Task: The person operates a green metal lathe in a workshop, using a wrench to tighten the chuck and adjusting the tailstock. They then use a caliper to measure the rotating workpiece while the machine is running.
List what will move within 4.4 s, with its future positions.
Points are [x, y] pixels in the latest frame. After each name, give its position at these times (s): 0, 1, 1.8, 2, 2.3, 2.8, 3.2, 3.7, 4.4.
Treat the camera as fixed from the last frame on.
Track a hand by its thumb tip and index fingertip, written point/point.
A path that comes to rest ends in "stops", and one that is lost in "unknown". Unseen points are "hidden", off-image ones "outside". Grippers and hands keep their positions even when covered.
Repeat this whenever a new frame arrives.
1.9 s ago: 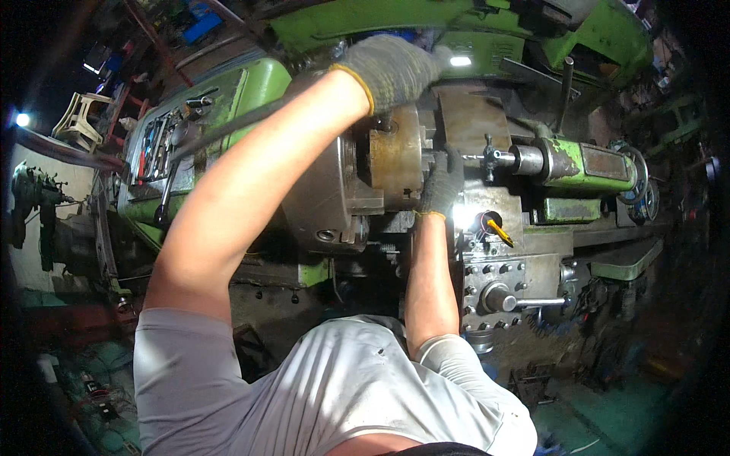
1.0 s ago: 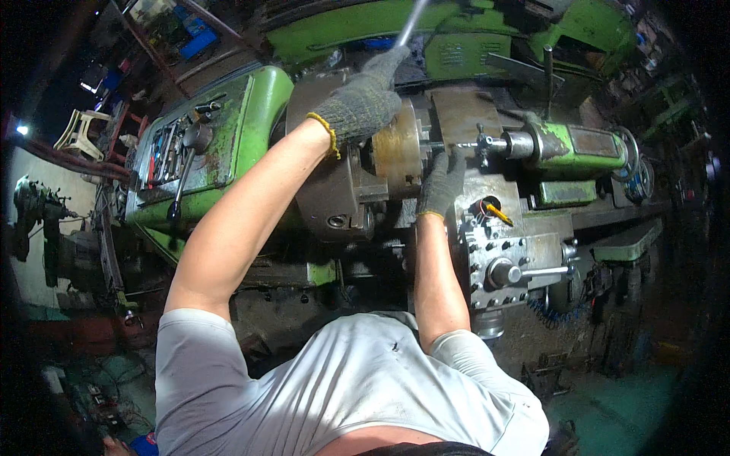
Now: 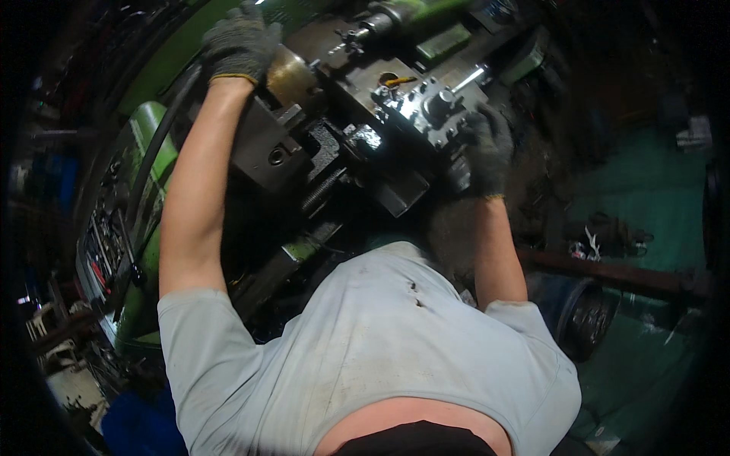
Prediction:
T-handle chuck wrench with long extension pipe: [217, 48] [198, 39] stops
large round lathe chuck: [271, 120] [244, 113] [249, 114] [245, 115] [247, 115] [250, 107] [262, 87] [263, 76] [248, 114]
left hand: [277, 22]/[248, 12] [270, 115]/[222, 105] [242, 112]/[193, 109] [238, 112]/[187, 113] [239, 114]/[188, 113] [244, 109]/[191, 108] [268, 91]/[218, 82] [358, 55]/[345, 50] [235, 106]/[187, 106]
right hand: [476, 117]/[474, 105] outside outside outside outside outside outside outside outside

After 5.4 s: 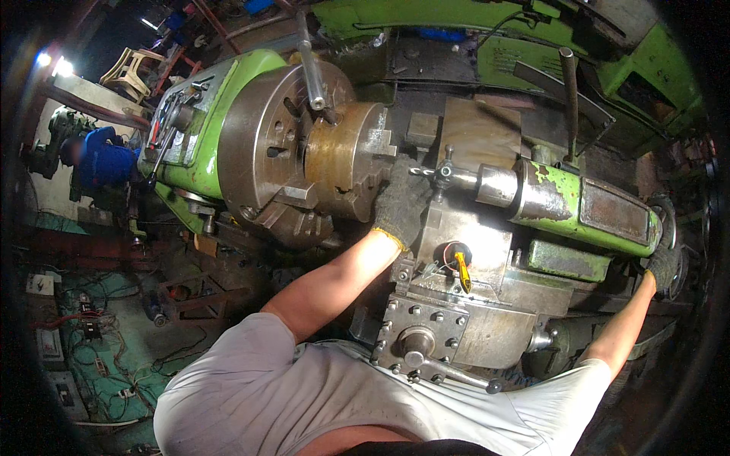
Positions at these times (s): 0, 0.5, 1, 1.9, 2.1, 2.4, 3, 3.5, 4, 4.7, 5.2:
T-handle chuck wrench with long extension pipe: [305, 43] [305, 43] [305, 43] [305, 43] [305, 43] [305, 43] [305, 43] [286, 80] [254, 93] [267, 94] [267, 94]
left hand: [425, 192]/[431, 182] [441, 199]/[435, 184] [422, 207]/[422, 196] [274, 144]/[237, 111] [273, 147]/[234, 117] [273, 159]/[229, 129] [274, 162]/[222, 133] [303, 94]/[299, 62] [286, 89]/[287, 82] [403, 166]/[418, 163] [409, 158]/[420, 161]
right hand: [669, 225]/[672, 227] [669, 228]/[672, 227] [667, 229]/[670, 226] [667, 230]/[672, 231] [664, 227]/[671, 231] [663, 227]/[673, 236] [664, 223]/[670, 231] [666, 224]/[670, 230] [665, 221]/[667, 223] [669, 219]/[667, 211] [673, 213]/[666, 207]

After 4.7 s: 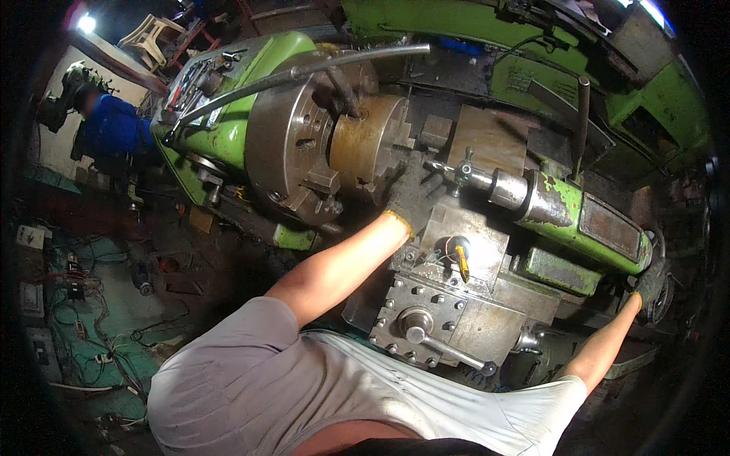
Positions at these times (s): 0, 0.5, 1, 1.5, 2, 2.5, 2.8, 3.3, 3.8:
T-handle chuck wrench with long extension pipe: [299, 71] [299, 71] [299, 71] [299, 71] [299, 71] [302, 71] [325, 61] [326, 56] [333, 49]
tailstock handwheel: [654, 255] [653, 254] [654, 254] [654, 258] [652, 250] [642, 274] stops
left hand: [415, 160]/[429, 160] [422, 154]/[430, 159] [400, 162]/[419, 163] [423, 158]/[427, 159] [426, 167]/[430, 173] [375, 62]/[364, 48] [390, 58]/[382, 50] [393, 55]/[387, 47] [396, 53]/[390, 46]
right hand: [658, 242]/[656, 235] [662, 237]/[656, 232] [661, 238]/[654, 230] [660, 242]/[654, 232] [658, 228]/[649, 220] [642, 259]/[656, 237] [422, 169]/[430, 164] [433, 149]/[427, 148] [440, 150]/[432, 151]

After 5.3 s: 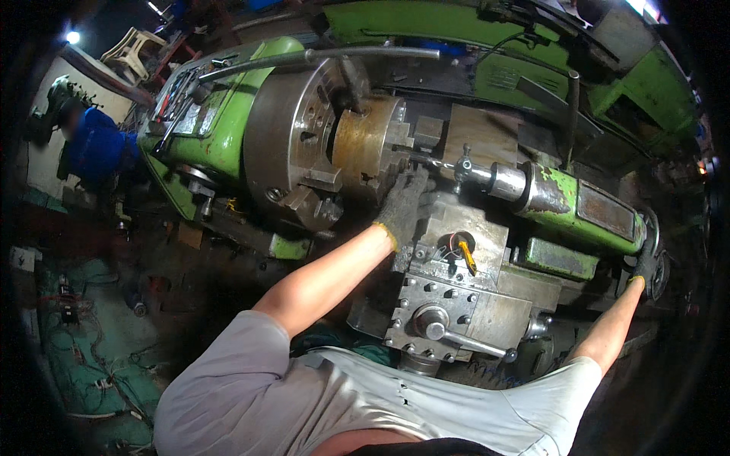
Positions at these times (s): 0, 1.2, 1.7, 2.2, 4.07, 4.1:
T-handle chuck wrench with long extension pipe: [314, 55] [314, 55] [314, 55] [306, 66] [394, 148] [393, 148]
left hand: [421, 173]/[431, 180] [430, 159]/[432, 163] [442, 166]/[432, 153] [375, 66]/[352, 58] [369, 37]/[375, 42] [370, 38]/[378, 42]
right hand: [652, 226]/[650, 227] [651, 230]/[650, 219] [655, 234]/[648, 232] [654, 225]/[651, 218] [348, 240]/[365, 223] [346, 242]/[362, 224]

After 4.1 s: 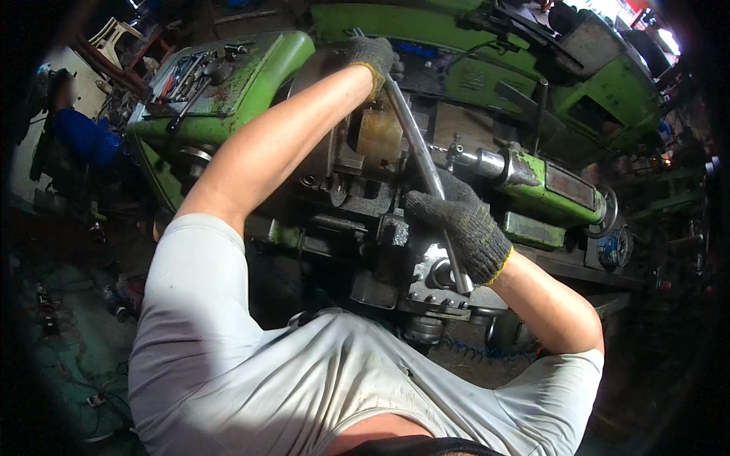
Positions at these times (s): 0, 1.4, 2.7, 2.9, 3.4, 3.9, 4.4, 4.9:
T-handle chuck wrench with long extension pipe: [413, 135] [446, 60] [452, 82] [449, 81] [449, 86] [455, 91] [461, 95] [456, 81]
left hand: [385, 44]/[391, 48] [408, 64]/[402, 59] [379, 76]/[377, 65] [373, 69]/[373, 64] [387, 74]/[393, 67] [393, 66]/[399, 62] [396, 74]/[407, 71] [389, 91]/[405, 63]
right hand: [405, 199]/[405, 188] [483, 73]/[492, 60] [523, 112]/[547, 114] [509, 114]/[538, 122] [518, 141]/[548, 158] [524, 147]/[553, 169] [522, 161]/[551, 185] [549, 133]/[566, 124]

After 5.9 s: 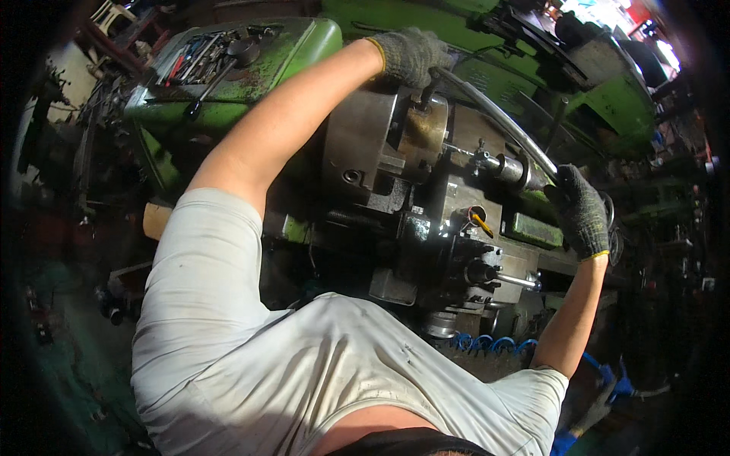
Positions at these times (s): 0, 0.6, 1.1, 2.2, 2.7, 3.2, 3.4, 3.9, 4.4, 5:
T-handle chuck wrench with long extension pipe: [485, 105] [509, 106] [505, 102] [204, 240] [235, 236] [253, 234] [253, 238] [251, 239] [252, 231] [259, 234]
left hand: [424, 80]/[447, 59] [446, 74]/[452, 71] [445, 76]/[454, 68] [251, 242]/[245, 240] [266, 232]/[263, 231] [278, 231]/[277, 226] [277, 232]/[272, 227] [281, 237]/[280, 237] [279, 228]/[281, 229] [275, 230]/[267, 224]
right hand: [555, 183]/[563, 182] [559, 171]/[579, 187] [566, 173]/[584, 180] [568, 275]/[573, 276] [541, 303]/[548, 306] [536, 316]/[542, 320] [534, 311]/[541, 316] [544, 292]/[552, 293] [560, 273]/[574, 269] [529, 333]/[539, 334]

